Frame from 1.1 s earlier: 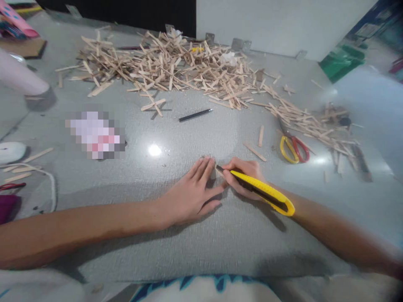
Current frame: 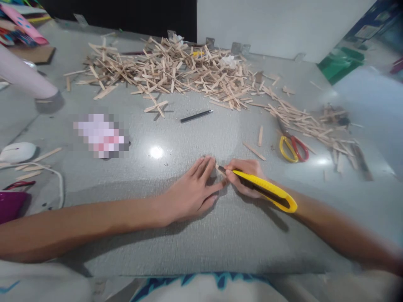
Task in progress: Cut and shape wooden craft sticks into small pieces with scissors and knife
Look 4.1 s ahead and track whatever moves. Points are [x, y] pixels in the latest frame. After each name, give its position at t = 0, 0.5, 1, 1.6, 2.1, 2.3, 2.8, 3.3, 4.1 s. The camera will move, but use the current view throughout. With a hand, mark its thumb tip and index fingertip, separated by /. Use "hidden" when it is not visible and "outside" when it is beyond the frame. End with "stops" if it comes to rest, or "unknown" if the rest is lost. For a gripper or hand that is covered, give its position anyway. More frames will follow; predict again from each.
right hand: [227, 173]/[230, 180] [228, 168]/[227, 170] [225, 169]/[226, 171] [228, 170]/[229, 175] [227, 170]/[227, 173] stops

